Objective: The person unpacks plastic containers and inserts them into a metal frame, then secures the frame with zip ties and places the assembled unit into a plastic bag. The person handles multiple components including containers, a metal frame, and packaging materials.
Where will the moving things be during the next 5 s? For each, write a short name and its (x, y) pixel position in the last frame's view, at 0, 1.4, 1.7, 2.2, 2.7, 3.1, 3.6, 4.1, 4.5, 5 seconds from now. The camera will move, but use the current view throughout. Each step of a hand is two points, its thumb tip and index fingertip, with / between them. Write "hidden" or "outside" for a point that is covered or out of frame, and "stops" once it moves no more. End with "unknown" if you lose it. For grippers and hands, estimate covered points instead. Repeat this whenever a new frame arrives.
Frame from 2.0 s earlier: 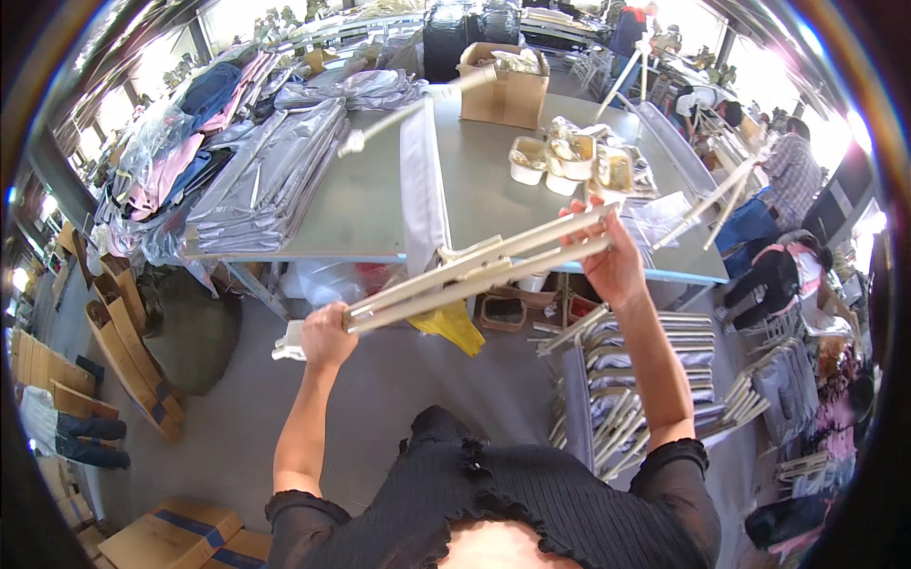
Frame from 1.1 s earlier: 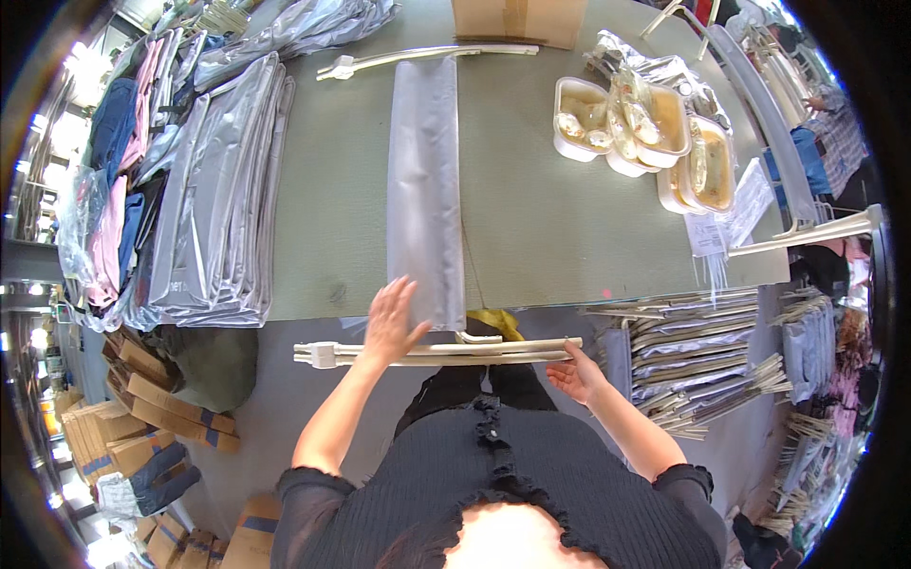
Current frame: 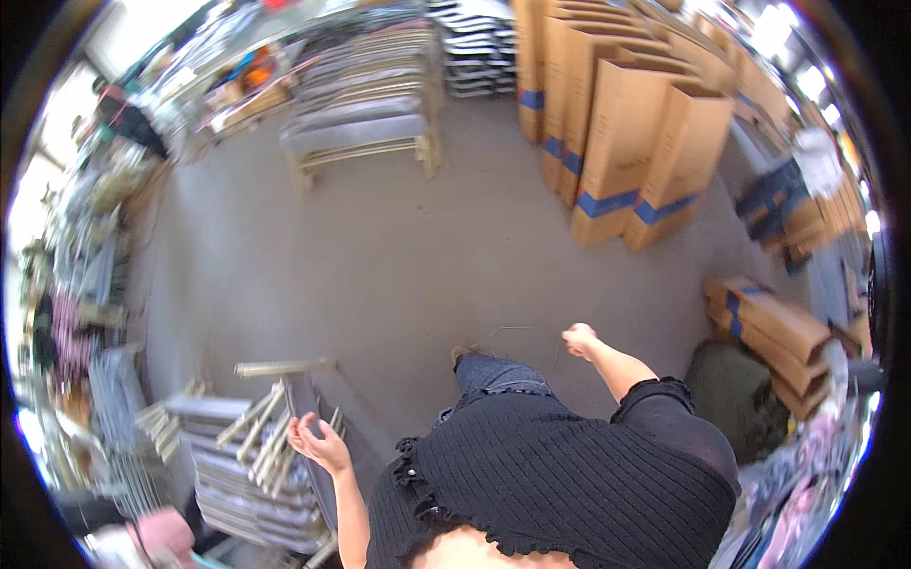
folded cream metal rail frame with gray fabric: (356, 138) (356, 138) (356, 138) (356, 138) (356, 139) (347, 138) (310, 142) (275, 194) (315, 265) (336, 545)
left hand: (319, 424)/(309, 417) (298, 294)/(296, 292) (295, 252)/(290, 252) (332, 251)/(326, 256) (427, 185)/(424, 193) (428, 176)/(428, 178) (335, 96)/(330, 133) (323, 141)/(300, 184) (401, 107)/(401, 157) (488, 338)/(509, 466)
right hand: (564, 335)/(565, 340) (492, 216)/(499, 222) (462, 144)/(468, 147) (379, 110)/(381, 105) (380, 120)/(374, 110) (363, 125)/(364, 122) (307, 137)/(303, 138) (276, 198)/(277, 203) (342, 220)/(353, 235) (305, 419)/(321, 439)

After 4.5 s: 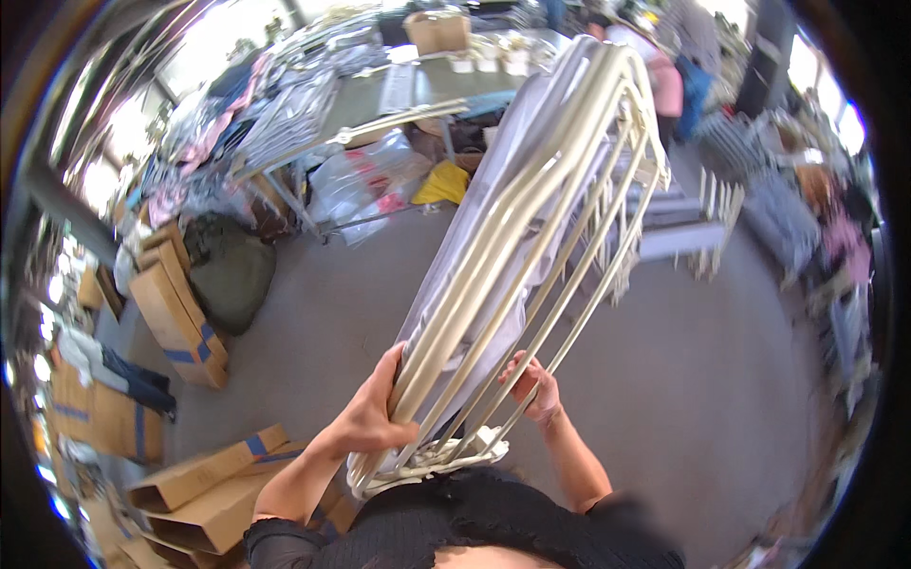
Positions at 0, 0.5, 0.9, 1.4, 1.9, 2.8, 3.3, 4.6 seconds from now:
folded cream metal rail frame with gray fabric: (520, 270) (454, 92) (411, 59) (393, 60) (402, 79) (399, 114) (396, 77) (396, 77)
small stack of cream plastic containers: (515, 61) (515, 61) (515, 61) (515, 61) (515, 61) (515, 61) (515, 61) (564, 46)
left hand: (418, 426)/(415, 344) (347, 168)/(346, 120) (348, 90)/(344, 77) (348, 75)/(351, 69) (361, 101)/(365, 97) (356, 126)/(350, 126) (427, 85)/(426, 80) (460, 72)/(450, 73)
right hand: (529, 367)/(517, 356) (494, 157)/(486, 155) (454, 63)/(451, 62) (427, 49)/(430, 50) (424, 68)/(427, 67) (439, 93)/(444, 95) (556, 90)/(566, 95) (579, 62)/(577, 61)

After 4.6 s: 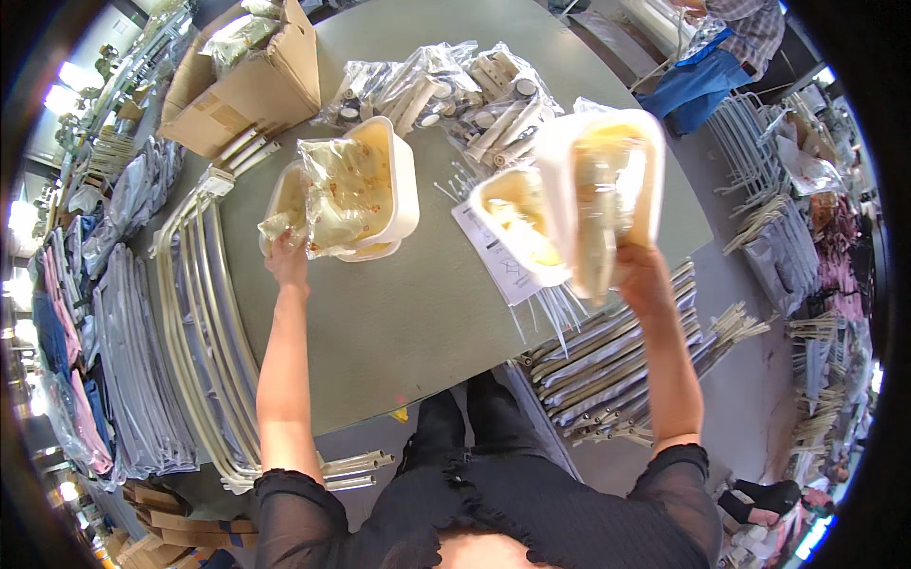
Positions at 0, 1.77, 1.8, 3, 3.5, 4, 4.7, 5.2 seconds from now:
small stack of cream plastic containers: (587, 199) (698, 213) stops
large stack of cream plastic containers: (342, 192) (355, 199) (359, 193) (614, 176) stops
printed instruction sheet: (498, 245) (498, 245) (498, 245) (493, 225) (491, 217) (387, 283) (371, 353) (373, 341)
left hand: (306, 236)/(287, 232) (315, 284)/(309, 262) (318, 280)/(312, 259) (487, 284)/(489, 272) (499, 254)/(498, 253) (376, 334)/(382, 316) (342, 407)/(347, 387) (345, 375)/(334, 378)
right hand: (618, 253)/(607, 233) (402, 216)/(438, 173) (387, 207)/(432, 161) (642, 200)/(675, 187) (559, 241)/(569, 210) (453, 318)/(444, 306) (422, 372)/(418, 363) (419, 351)/(436, 345)

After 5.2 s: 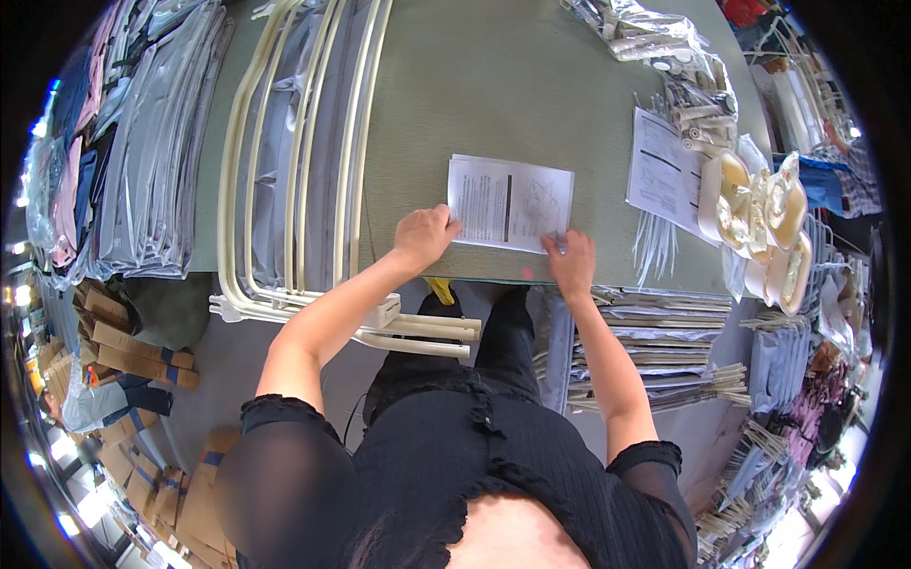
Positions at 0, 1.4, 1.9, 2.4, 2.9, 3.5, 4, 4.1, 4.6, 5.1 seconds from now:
cream tube legs with gray fabric strip: hidden (329, 139) (329, 139) (323, 152) (334, 161) (341, 168) stops
printed instruction sheet: (510, 205) (290, 211) (293, 219) (238, 245) stops
left hand: (460, 224)/(441, 223) (274, 229)/(262, 198) (307, 224)/(298, 190) (291, 333)/(307, 313) (259, 363)/(281, 344) outside outside outside outside outside
right hand: (545, 239)/(561, 242) (409, 229)/(413, 225) (492, 247)/(496, 241) (410, 382)/(382, 330) (457, 56)/(450, 37) outside outside outside outside outside

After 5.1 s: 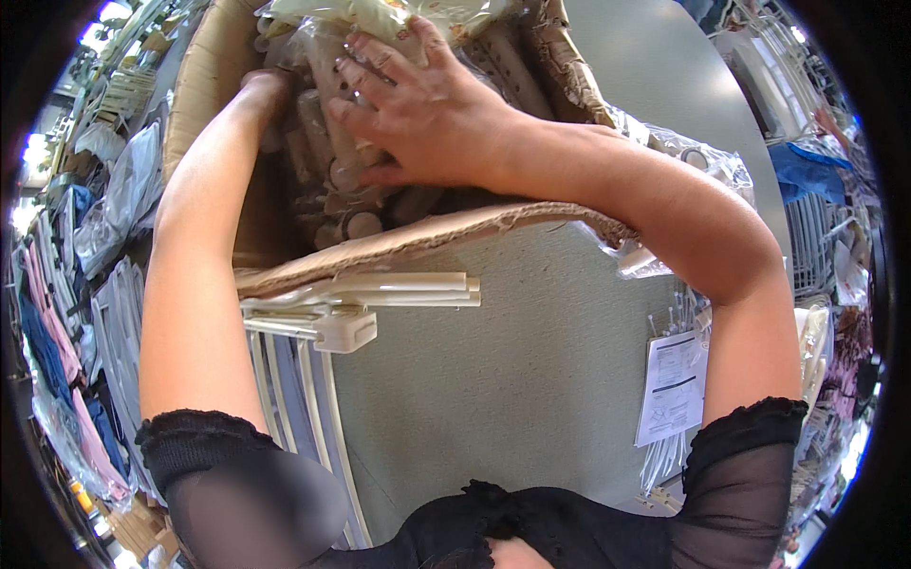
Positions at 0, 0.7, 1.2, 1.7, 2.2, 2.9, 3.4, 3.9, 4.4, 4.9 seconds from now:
open cardboard box of parts: (391, 142) (357, 105) stops
white foam wrap piece: hidden (248, 487) (375, 559) outside (377, 552) outside stops
white foam wrap piece: hidden (308, 508) outside outside (407, 545) outside outside (366, 561) (354, 563) (358, 561)
left hand: (283, 107)/(285, 97) (237, 544)/(241, 475) outside/(401, 566) outside (378, 547)/(375, 535) outside outside outside/(361, 568) outside/(341, 567) outside/(338, 565)
right hand: (368, 164)/(333, 99) (349, 505)/(252, 433) (375, 560)/(379, 549) outside outside/(387, 568) outside outside outside/(384, 568) outside/(365, 568) outside/(360, 566)

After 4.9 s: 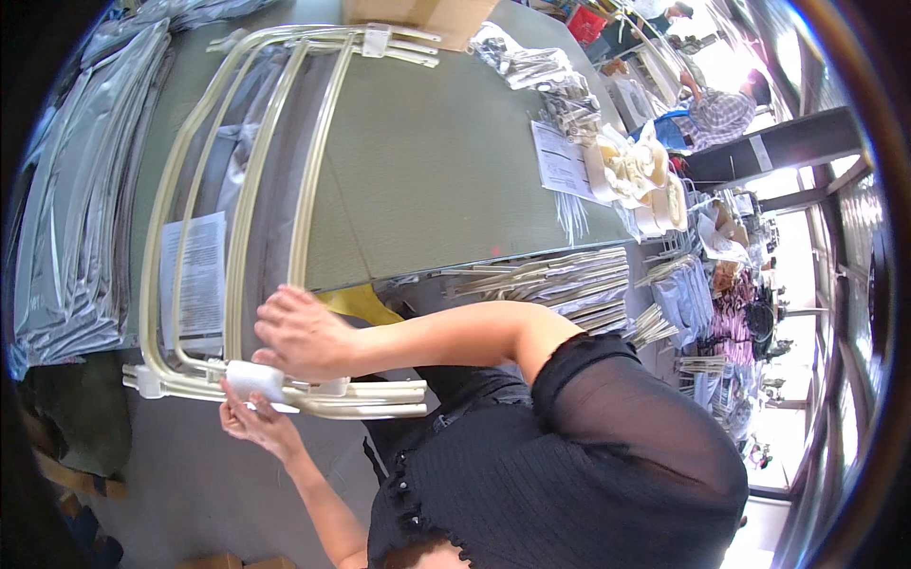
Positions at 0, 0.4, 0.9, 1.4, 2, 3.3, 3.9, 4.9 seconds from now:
white zip tie: hidden hidden (538, 181) (526, 159) (403, 223) (292, 260) hidden (306, 394)
left hand: (255, 393)/(224, 383) (282, 395)/(255, 394) (517, 134)/(506, 128) (517, 101)/(516, 105) (425, 300)/(432, 296) (272, 403)/(282, 386) (292, 395)/(300, 384) (290, 415)/(292, 410)
right hand: (258, 357)/(269, 331) (542, 193)/(553, 190) (543, 174)/(547, 168) (553, 149)/(559, 139) (422, 247)/(412, 261) (280, 320)/(280, 320) (298, 364)/(299, 358) (270, 400)/(274, 396)

